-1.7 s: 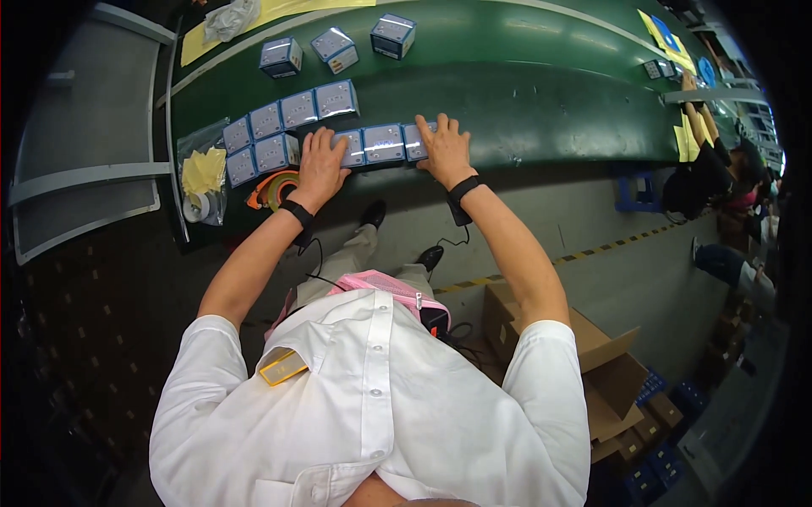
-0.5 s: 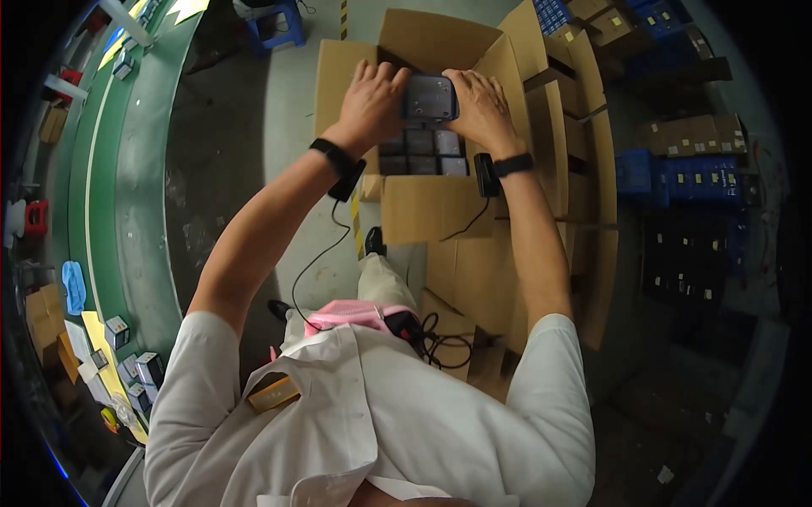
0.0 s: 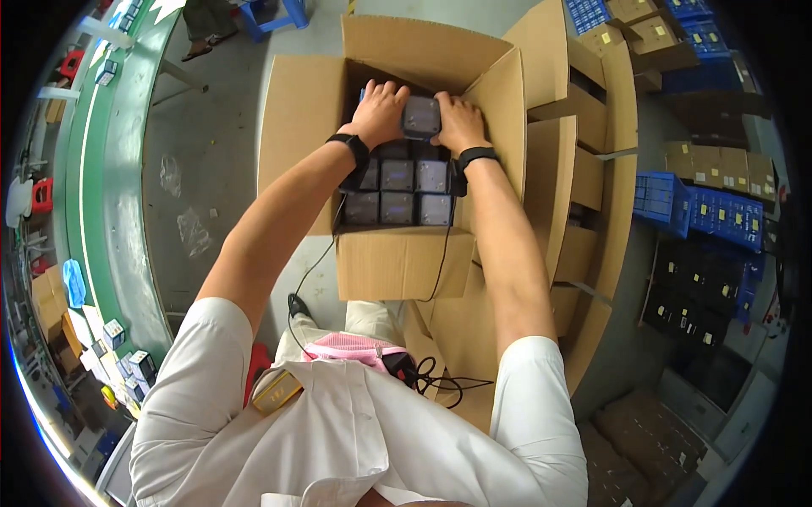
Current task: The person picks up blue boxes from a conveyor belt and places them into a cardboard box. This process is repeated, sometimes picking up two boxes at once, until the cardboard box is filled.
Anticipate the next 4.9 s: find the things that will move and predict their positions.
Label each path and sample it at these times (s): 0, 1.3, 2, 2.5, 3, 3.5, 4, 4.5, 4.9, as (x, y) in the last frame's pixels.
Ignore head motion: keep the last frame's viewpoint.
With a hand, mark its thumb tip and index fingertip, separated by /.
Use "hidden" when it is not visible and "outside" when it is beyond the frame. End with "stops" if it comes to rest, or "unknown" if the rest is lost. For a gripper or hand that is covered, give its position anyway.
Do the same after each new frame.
small blue box: (129, 396) (129, 396) (140, 390) (136, 386) (146, 395) (144, 395) stops
small blue box: (118, 379) (118, 379) (118, 379) (124, 384) (136, 383) (131, 381) (141, 375) stops
small blue box: (113, 333) (113, 333) (126, 336) (131, 354) (124, 350) (124, 350) (127, 356) (129, 350) (136, 355)
left hand: (399, 127)/(406, 93) (167, 403)/(157, 401) (153, 392)/(133, 384) (151, 382)/(132, 377) (158, 392)/(141, 393) (160, 395)/(140, 389) (159, 393)/(139, 387) (158, 390)/(137, 384) (154, 388)/(131, 380)
right hand: (437, 139)/(442, 98) (163, 295)/(151, 286) (125, 331)/(116, 340) (138, 361)/(121, 360) (144, 382)/(139, 377) (144, 385)/(145, 393) (123, 351)/(119, 365) (130, 344)/(120, 363) (139, 349)/(127, 366)

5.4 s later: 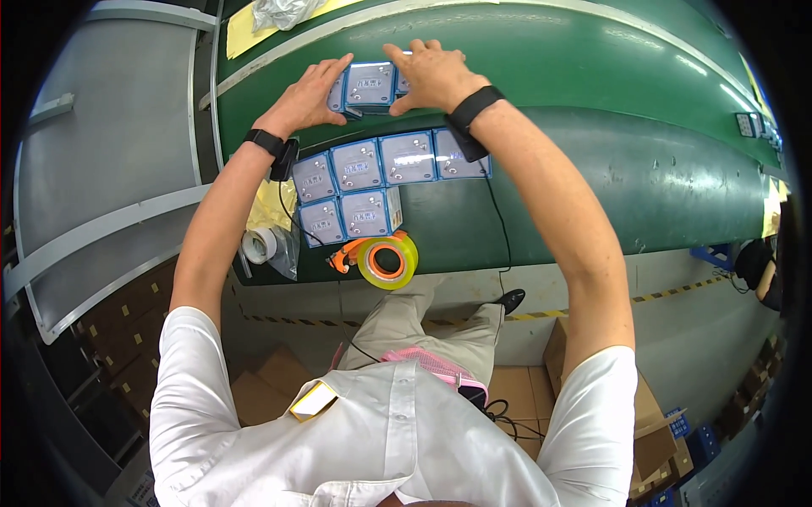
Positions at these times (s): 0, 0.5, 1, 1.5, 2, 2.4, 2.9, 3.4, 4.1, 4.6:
small blue box: (335, 91) (321, 93) (456, 70) (627, 473) (643, 423) (635, 395) hidden hidden hidden hidden
small blue box: (370, 87) (360, 87) (535, 97) (620, 479) (636, 431) (628, 404) stops
small blue box: (412, 84) (404, 81) (588, 122) (614, 487) (631, 439) (623, 414) hidden hidden hidden hidden
left hand: (339, 121)/(352, 56) (321, 117)/(328, 60) (445, 105)/(487, 38) (618, 461)/(642, 468) (641, 417)/(651, 420) (632, 394)/(639, 392) (619, 445)/(630, 440) (405, 287)/(406, 262) (338, 169)/(323, 124) (351, 167)/(357, 120)
right hand: (404, 106)/(391, 49) (389, 101)/(382, 61) (569, 143)/(580, 90) (606, 485)/(631, 485) (625, 437)/(641, 435) (619, 411)/(633, 409) (638, 420)/(640, 416) (638, 436)/(645, 426) (464, 174)/(444, 114) (448, 163)/(430, 113)

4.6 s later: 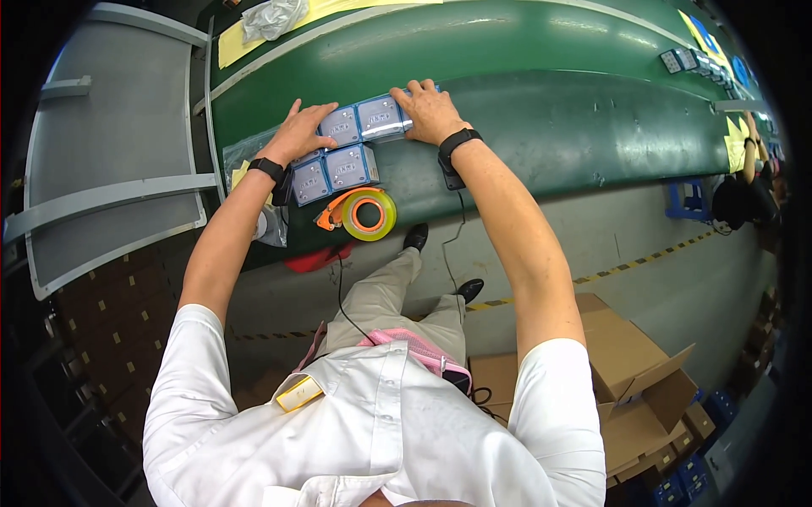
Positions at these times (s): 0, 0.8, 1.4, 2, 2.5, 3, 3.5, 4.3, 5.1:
row of blue boxes: (379, 118) (553, 200) (645, 436) (602, 401) hidden hidden hidden hidden hidden
row of blue boxes: (327, 171) (327, 171) (327, 171) (327, 171) (327, 171) (327, 171) (331, 155) (355, 162) (391, 157)
left hand: (331, 143)/(335, 104) (488, 189)/(522, 148) (638, 413)/(658, 411) (601, 382)/(606, 374) (592, 317)/(602, 303) (293, 201)/(281, 176) (309, 194)/(286, 167) (339, 191)/(330, 143) (368, 180)/(371, 131)
right hand: (413, 131)/(394, 91) (557, 222)/(574, 184) (629, 443)/(653, 439) (592, 400)/(601, 393) (641, 385)/(648, 377) (426, 231)/(424, 196) (291, 147)/(303, 115) (382, 154)/(398, 120) (422, 176)/(409, 134)

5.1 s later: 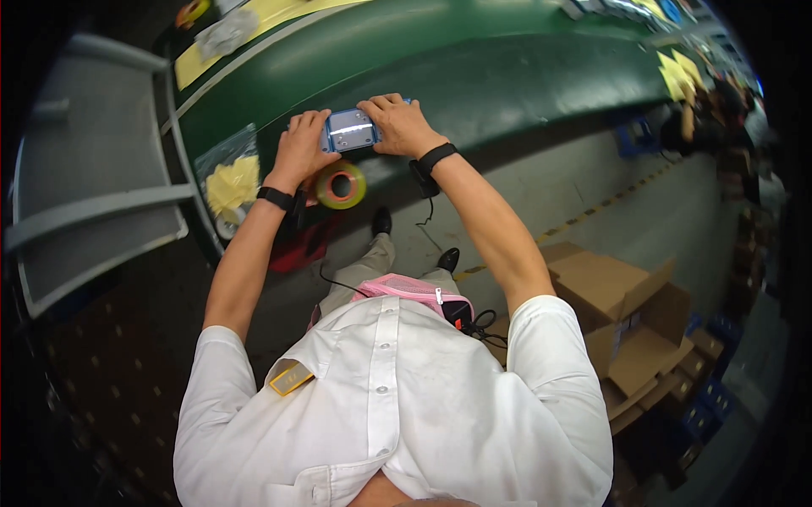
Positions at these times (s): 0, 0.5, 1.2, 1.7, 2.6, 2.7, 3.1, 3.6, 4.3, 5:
row of blue boxes: (350, 131) (646, 298) (616, 320) (626, 324) stops
row of blue boxes: hidden hidden hidden (605, 6) (605, 6) (605, 6) (582, 0) (581, 2) (635, 164) (655, 328)
left hand: (333, 156)/(329, 113) (623, 281)/(659, 271) (606, 315)/(623, 305) (620, 284)/(634, 274) (545, 20)/outside (543, 13)/outside (536, 8)/outside (554, 7)/outside (594, 159)/(614, 138) (640, 317)/(661, 311)
right hand: (380, 144)/(363, 109) (632, 314)/(660, 296) (611, 326)/(623, 318) (635, 325)/(640, 325) (612, 45)/(607, 36) (605, 26)/(600, 17) outside (574, 12)/outside (608, 180)/(624, 163) (636, 333)/(655, 326)

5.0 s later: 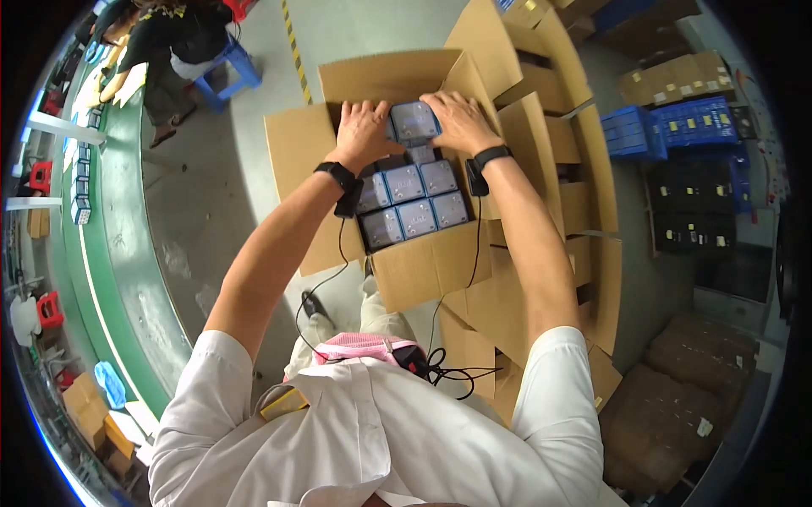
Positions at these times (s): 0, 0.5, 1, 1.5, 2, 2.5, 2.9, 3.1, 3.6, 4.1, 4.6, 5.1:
row of blue boxes: (414, 122) (397, 149) stops
row of blue boxes: (78, 189) (78, 189) (78, 189) (78, 189) (78, 189) (82, 201) (84, 212) (90, 231) (159, 285) (295, 186) (389, 101) (387, 124)
left hand: (400, 144)/(392, 97) (380, 169)/(368, 137) (226, 271)/(218, 253) (160, 293)/(155, 288) (100, 239)/(88, 255) (96, 217)/(80, 237) (99, 231)/(85, 239) (107, 254)/(93, 254) (174, 308)/(154, 280) (282, 214)/(274, 154) (381, 125)/(371, 82) (369, 140)/(362, 112)
right hand: (434, 142)/(426, 100) (402, 154)/(406, 132) (360, 191)/(365, 166) (142, 227)/(137, 219) (103, 175)/(99, 180) (83, 191)/(78, 196) (95, 201)/(85, 208) (109, 221)/(94, 224) (185, 280)/(168, 261) (336, 202)/(320, 152) (418, 115)/(409, 78) (396, 124)/(401, 103)

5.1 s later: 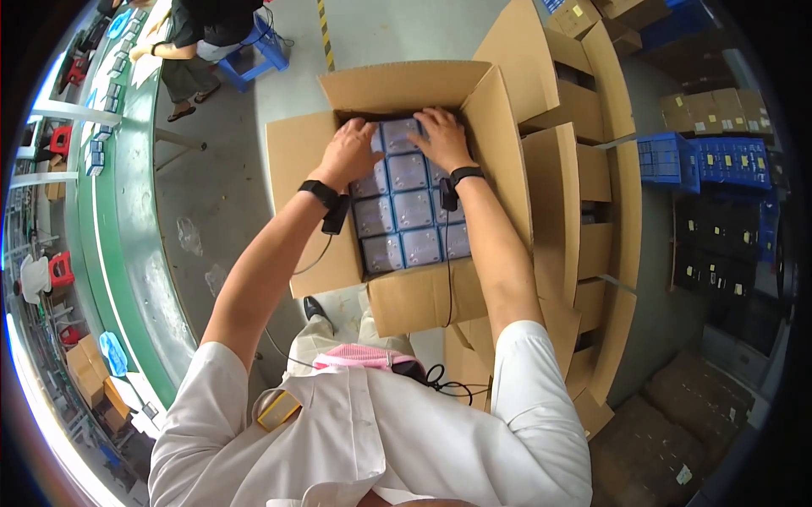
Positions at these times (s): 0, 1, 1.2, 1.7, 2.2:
large open cardboard box: (406, 193) (406, 198) (403, 193) (416, 174) (406, 178)
left hand: (378, 154)/(373, 123) (315, 230)/(314, 218) (328, 227)/(319, 221) (346, 231)/(325, 206) (327, 263)/(319, 222)
right hand: (411, 136)/(418, 113) (482, 301)/(474, 298) (482, 242)/(476, 250) (425, 207)/(439, 201) (407, 66)/(414, 55)

